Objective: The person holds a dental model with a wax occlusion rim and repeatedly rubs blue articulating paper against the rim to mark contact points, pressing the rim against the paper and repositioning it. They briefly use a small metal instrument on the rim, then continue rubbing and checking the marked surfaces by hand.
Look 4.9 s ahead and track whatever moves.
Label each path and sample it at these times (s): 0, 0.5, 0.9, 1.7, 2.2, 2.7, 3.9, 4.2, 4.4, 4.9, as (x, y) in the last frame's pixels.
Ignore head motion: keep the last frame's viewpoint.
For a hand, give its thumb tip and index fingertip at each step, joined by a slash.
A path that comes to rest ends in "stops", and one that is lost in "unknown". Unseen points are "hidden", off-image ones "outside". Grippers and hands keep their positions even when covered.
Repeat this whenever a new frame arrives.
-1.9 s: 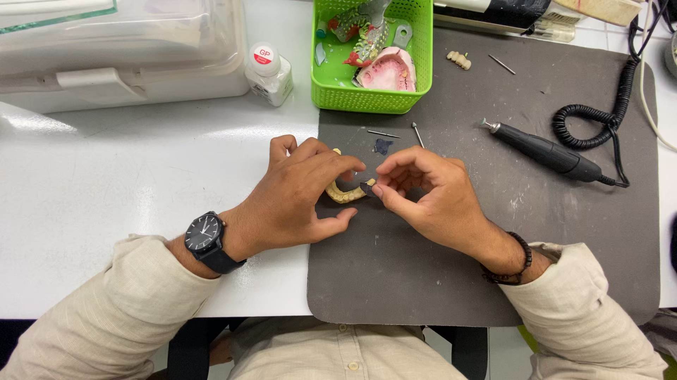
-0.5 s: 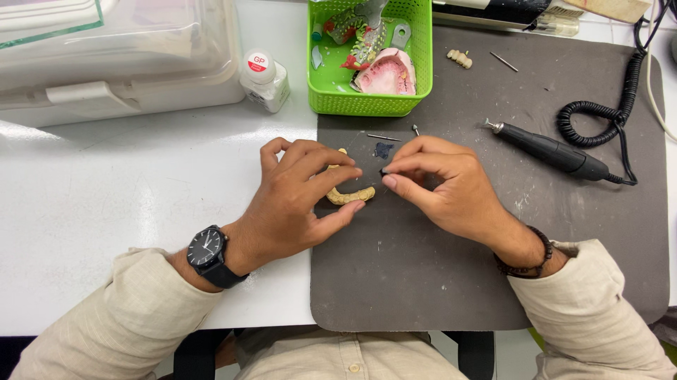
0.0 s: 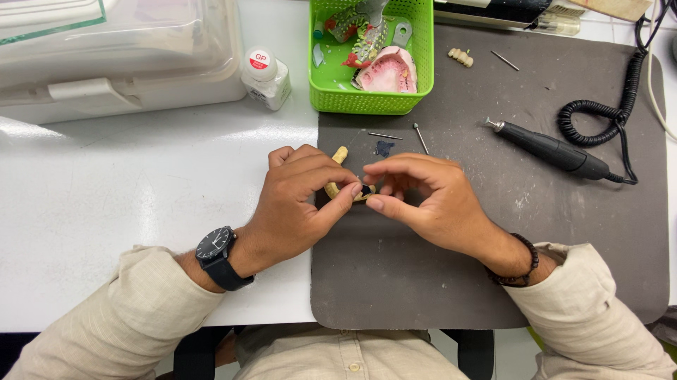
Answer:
yellow horseshoe-shaped dental model: (333, 189) (332, 188) (333, 190) (346, 192) (343, 185) (346, 193) stops
small piece of blue articulating paper: (366, 191) (368, 193) (373, 187) (377, 186) (357, 211) (397, 203) hidden hidden hidden hidden
left hand: (355, 193)/(352, 190) (355, 202)/(359, 156) (353, 206)/(359, 162) (344, 209)/(346, 193) (348, 212)/(351, 200) stops
right hand: (376, 202)/(369, 175) (384, 194)/(388, 181) (385, 191)/(391, 176) (389, 189)/(386, 172) (371, 217)/(368, 193) (411, 206)/(404, 189) (368, 213)/(367, 194) stops

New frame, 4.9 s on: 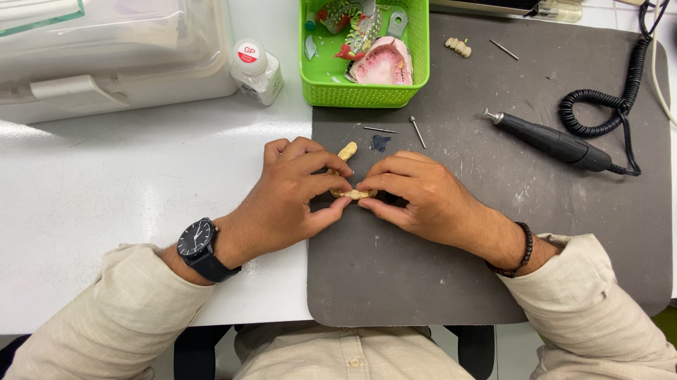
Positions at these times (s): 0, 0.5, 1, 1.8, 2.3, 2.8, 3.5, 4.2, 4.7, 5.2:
yellow horseshoe-shaped dental model: (342, 190) (341, 190) (341, 190) (341, 192) (340, 191) (340, 191) (340, 188) (339, 191) (341, 177) (337, 167)
small piece of blue articulating paper: hidden hidden hidden (391, 196) (391, 196) (391, 196) (391, 196) (386, 195) (373, 190) (367, 193)
left hand: (344, 206)/(345, 196) (344, 207)/(345, 195) (345, 207)/(346, 197) (345, 208)/(346, 197) (343, 210)/(344, 198) (345, 207)/(346, 197) (344, 207)/(346, 199) (349, 231)/(346, 184) (363, 218)/(357, 193) (357, 208)/(356, 196)
right hand: (364, 208)/(362, 189) (365, 207)/(363, 188) (364, 208)/(362, 189) (367, 205)/(363, 185) (360, 205)/(358, 189) (359, 205)/(358, 190) (407, 208)/(402, 183) (396, 198)/(395, 187) (389, 187)/(391, 182) (378, 195)/(380, 177)

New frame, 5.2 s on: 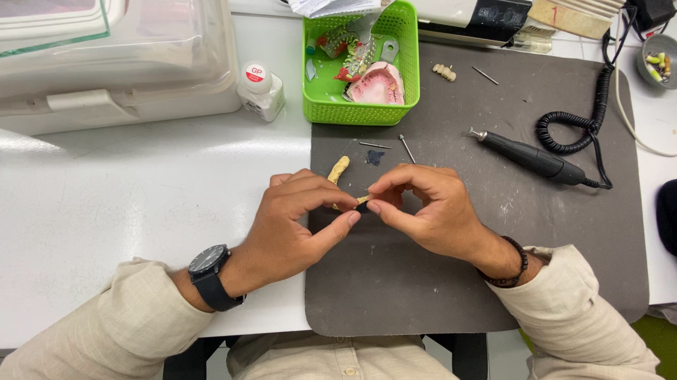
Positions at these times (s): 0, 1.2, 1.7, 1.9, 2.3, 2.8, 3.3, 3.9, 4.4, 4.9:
yellow horseshoe-shaped dental model: (334, 182) (343, 210) (342, 213) (342, 211) (340, 213) (341, 214) (341, 215) (340, 212) stops
small piece of blue articulating paper: (363, 207) (353, 213) (352, 219) (353, 218) (351, 221) (353, 221) (360, 213) (354, 220) stops
left hand: (353, 221)/(352, 209) (340, 237)/(347, 220) (342, 234)/(345, 224) (336, 229)/(338, 218) (335, 232)/(339, 222) (340, 235)/(345, 221) (340, 233)/(344, 221) (343, 236)/(349, 221) (340, 236)/(345, 226) (340, 235)/(344, 227)
right hand: (373, 208)/(374, 191) (369, 221)/(361, 207) (369, 220)/(363, 210) (369, 220)/(362, 212) (365, 223)/(359, 215) (369, 226)/(361, 218) (377, 211)/(371, 201) (366, 224)/(362, 217) (365, 223)/(358, 207) (373, 235)/(374, 214)

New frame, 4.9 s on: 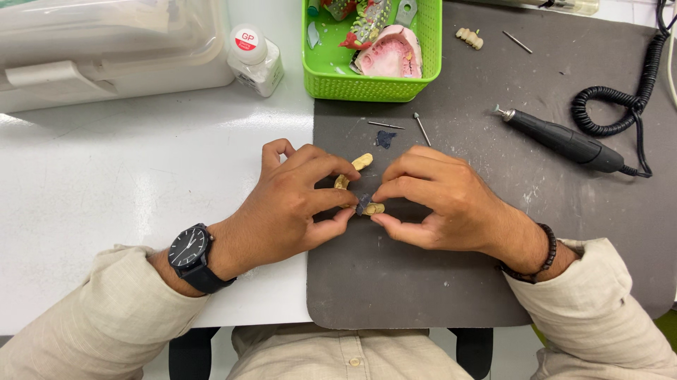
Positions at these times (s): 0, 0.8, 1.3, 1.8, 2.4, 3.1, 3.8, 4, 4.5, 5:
right hand: (380, 220)/(382, 198) (379, 219)/(379, 202) (378, 223)/(380, 206) (376, 223)/(373, 197) (368, 215)/(368, 202) (386, 212)/(377, 187) (376, 220)/(375, 192) stops

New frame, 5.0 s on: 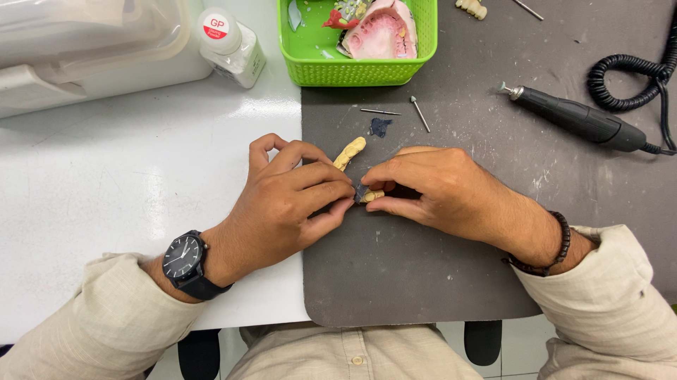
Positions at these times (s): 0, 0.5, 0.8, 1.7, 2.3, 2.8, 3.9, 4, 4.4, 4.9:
left hand: (347, 209)/(348, 198) (348, 213)/(349, 197) (346, 206)/(348, 197) (346, 206)/(348, 197) (347, 209)/(350, 196) (347, 208)/(349, 197) (345, 208)/(348, 195) (346, 206)/(348, 193) (343, 201)/(353, 176) (291, 328)/(283, 323)
right hand: (374, 211)/(368, 182) (374, 211)/(369, 180) (374, 211)/(369, 180) (375, 210)/(368, 177) (376, 210)/(368, 177) (375, 212)/(368, 179) (374, 210)/(366, 178) (374, 209)/(368, 177) (369, 211)/(356, 168) (405, 365)/(397, 348)

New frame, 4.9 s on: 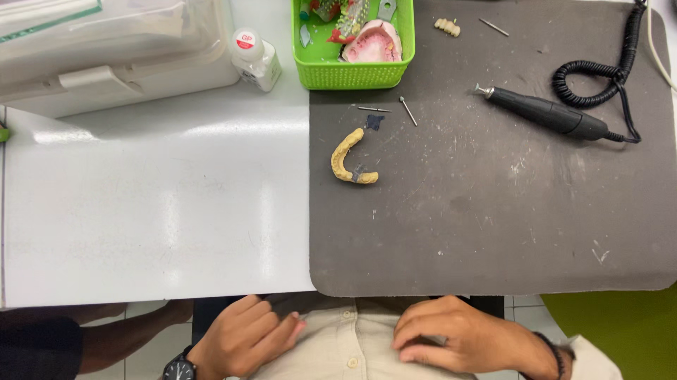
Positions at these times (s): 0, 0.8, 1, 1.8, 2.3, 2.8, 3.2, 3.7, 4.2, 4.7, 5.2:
yellow horseshoe-shaped dental model: (338, 166) (338, 166) (338, 166) (338, 166) (338, 166) (347, 172) (349, 175) (347, 170) (346, 168) (348, 166) (347, 161)
small piece of blue articulating paper: (357, 174) (357, 174) (357, 174) (357, 174) (357, 174) (360, 181) (365, 191) (365, 180) (365, 178) (362, 178) (363, 171)
left hand: (297, 323)/(290, 318) (231, 304)/(215, 287) (232, 307)/(220, 292) (234, 312)/(210, 294) (273, 287)/(274, 282) (342, 203)/(348, 183) (350, 205)/(352, 192) (354, 201)/(357, 184) (347, 198)/(353, 187) (346, 197)/(354, 182) (347, 188)/(353, 176)
right hand: (407, 358)/(399, 342) (466, 321)/(498, 293) (468, 318)/(499, 290) (460, 311)/(492, 286) (525, 361)/(502, 322) (379, 195)/(364, 165) (373, 207)/(371, 179) (377, 195)/(376, 164) (379, 197)/(378, 175) (379, 199)/(368, 177) (375, 187)/(376, 164)

